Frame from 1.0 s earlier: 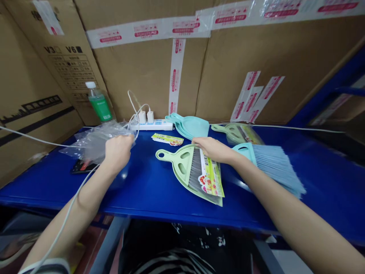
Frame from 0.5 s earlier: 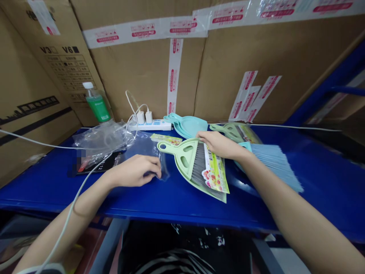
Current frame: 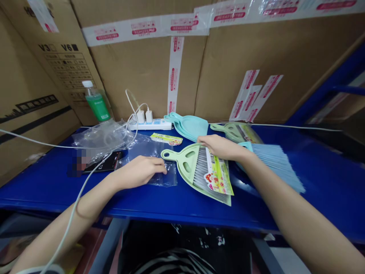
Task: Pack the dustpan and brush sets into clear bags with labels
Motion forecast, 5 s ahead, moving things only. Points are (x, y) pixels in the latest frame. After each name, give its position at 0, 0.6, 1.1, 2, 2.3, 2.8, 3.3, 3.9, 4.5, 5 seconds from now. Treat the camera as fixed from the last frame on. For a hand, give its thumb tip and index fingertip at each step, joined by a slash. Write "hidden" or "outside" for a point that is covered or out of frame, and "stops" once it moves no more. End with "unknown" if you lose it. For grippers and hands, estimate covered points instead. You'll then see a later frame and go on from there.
green dustpan and brush set: (197, 169) (199, 171) (194, 177) (189, 174) (188, 174) (186, 173) (186, 178) (191, 173) (190, 175) (184, 178)
yellow and white label card: (218, 174) (221, 175) (218, 182) (206, 182) (199, 175) (196, 175) (196, 179) (201, 174) (199, 176) (192, 180)
clear plastic bag: (152, 161) (156, 163) (159, 166) (159, 168) (158, 167) (158, 167) (157, 172) (151, 168) (156, 172) (159, 173)
left hand: (156, 170)/(166, 176) (159, 169)/(161, 178) (164, 174)/(167, 183) (170, 185)/(180, 180) (171, 185)/(179, 182) (169, 179)/(178, 179) (159, 178)/(179, 181) (134, 153)/(134, 156) (142, 152)/(146, 151) (149, 156)/(149, 153)
right hand: (202, 144)/(202, 150) (202, 145)/(203, 152) (200, 150)/(198, 155) (191, 156)/(183, 147) (191, 161)/(181, 146) (193, 147)/(184, 151) (193, 148)/(186, 151) (198, 145)/(195, 147) (201, 146)/(198, 147) (193, 151)/(190, 153)

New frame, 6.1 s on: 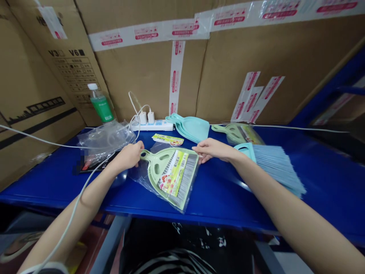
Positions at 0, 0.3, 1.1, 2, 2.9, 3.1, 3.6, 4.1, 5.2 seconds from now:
green dustpan and brush set: (169, 171) (164, 168) (172, 163) stops
yellow and white label card: (175, 174) (169, 170) (180, 165) (176, 164) (176, 164) (177, 164) (177, 164) (174, 167) (177, 165)
clear plastic bag: (164, 174) (162, 171) (172, 169) (174, 169) (175, 169) (176, 170) (176, 169) (173, 171) (178, 173)
left hand: (140, 151)/(145, 153) (133, 150)/(137, 150) (140, 151)/(141, 153) (135, 150)/(138, 150) (135, 150)/(137, 150) (135, 150)/(137, 151) (135, 150)/(139, 150) (134, 150)/(138, 149) (171, 198)/(178, 193)
right hand: (184, 151)/(199, 156) (186, 155)/(195, 155) (193, 154)/(188, 143) (186, 156)/(193, 165) (187, 166)/(177, 158) (187, 167)/(178, 159) (196, 150)/(192, 148) (199, 151)/(193, 153) (198, 159)/(194, 156)

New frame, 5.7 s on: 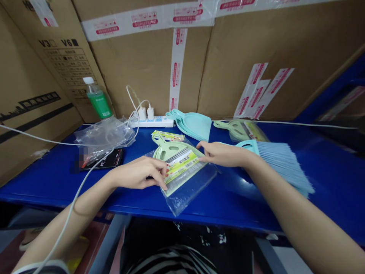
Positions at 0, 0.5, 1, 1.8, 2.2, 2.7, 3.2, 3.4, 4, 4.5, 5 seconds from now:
clear plastic bag: (182, 172) (182, 169) (183, 169) (183, 169) (183, 169) (182, 169) (182, 169) (182, 170) (183, 169) (183, 168) (182, 165)
left hand: (163, 182)/(168, 194) (166, 182)/(164, 174) (162, 178)/(163, 183) (166, 178)/(164, 182) (162, 180)/(161, 184) (161, 180)/(161, 183) (157, 181)/(156, 185) (155, 181)/(155, 186) (161, 199)/(161, 185) (155, 186)/(159, 189) (165, 180)/(162, 183)
right hand: (198, 158)/(194, 152) (201, 178)/(194, 139) (197, 165)/(193, 140) (200, 181)/(192, 141) stops

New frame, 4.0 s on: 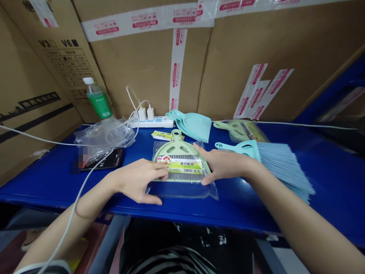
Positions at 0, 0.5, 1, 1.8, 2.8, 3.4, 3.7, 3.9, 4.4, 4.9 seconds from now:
clear plastic bag: (182, 170) (182, 169) (182, 165) (182, 164) stops
left hand: (161, 200)/(161, 186) (155, 187)/(158, 189) (164, 181)/(162, 184) (167, 178)/(163, 184) (166, 171)/(162, 176) (165, 168)/(162, 172) (162, 164)/(164, 167) (159, 162)/(162, 162) (166, 169)/(173, 169) (170, 172)/(175, 168)
right hand: (200, 185)/(189, 143) (200, 186)/(190, 143) (198, 183)/(190, 144) (200, 182)/(188, 144) (200, 177)/(186, 147) (197, 177)/(185, 152) (202, 173)/(185, 153) (203, 169)/(184, 153) (204, 167)/(186, 153) (203, 164)/(186, 153)

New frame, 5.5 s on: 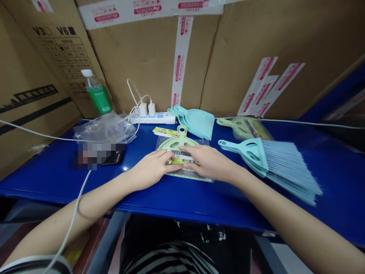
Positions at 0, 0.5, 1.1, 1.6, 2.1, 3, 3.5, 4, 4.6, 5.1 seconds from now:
left hand: (169, 167)/(182, 167) (164, 164)/(175, 167) (149, 157)/(156, 166) (160, 162)/(157, 164) (165, 168)/(178, 166) (159, 163)/(170, 166) (147, 156)/(156, 165) (161, 159)/(157, 161) (157, 159)/(154, 162) (153, 160)/(151, 166)
right hand: (184, 164)/(177, 148) (193, 164)/(183, 145) (204, 165)/(187, 148) (207, 168)/(186, 148) (197, 170)/(176, 166) (212, 165)/(196, 171) (217, 162)/(205, 173) (212, 162)/(209, 173) (201, 160)/(206, 165) (208, 164)/(205, 165)

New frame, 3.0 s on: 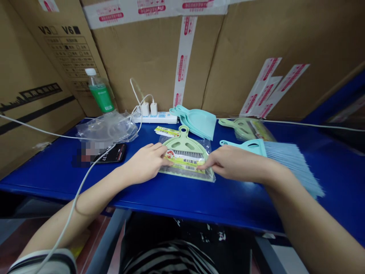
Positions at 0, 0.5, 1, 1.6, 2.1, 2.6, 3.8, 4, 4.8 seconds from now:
green dustpan and brush set: (185, 157) (184, 156) (184, 156) (184, 155) (184, 155) (184, 155) (183, 155) (183, 155) (181, 149)
yellow and white label card: (184, 161) (182, 161) (184, 161) (183, 162) (183, 161) (183, 161) (183, 161) (182, 161) (184, 153)
clear plastic bag: (185, 160) (184, 159) (184, 159) (184, 159) (184, 158) (184, 158) (183, 158) (183, 158) (182, 152)
left hand: (161, 162)/(171, 165) (149, 155)/(157, 164) (163, 158)/(159, 160) (159, 158)/(155, 161) (155, 159)/(153, 164) (156, 158)/(154, 163) (150, 155)/(162, 164) (151, 155)/(158, 164) (164, 165)/(158, 172)
right hand: (213, 164)/(197, 170) (219, 161)/(206, 173) (214, 161)/(210, 173) (203, 160)/(207, 164) (210, 163)/(207, 165) (210, 160)/(205, 163) (218, 163)/(202, 171) (215, 160)/(206, 171) (206, 147)/(198, 142)

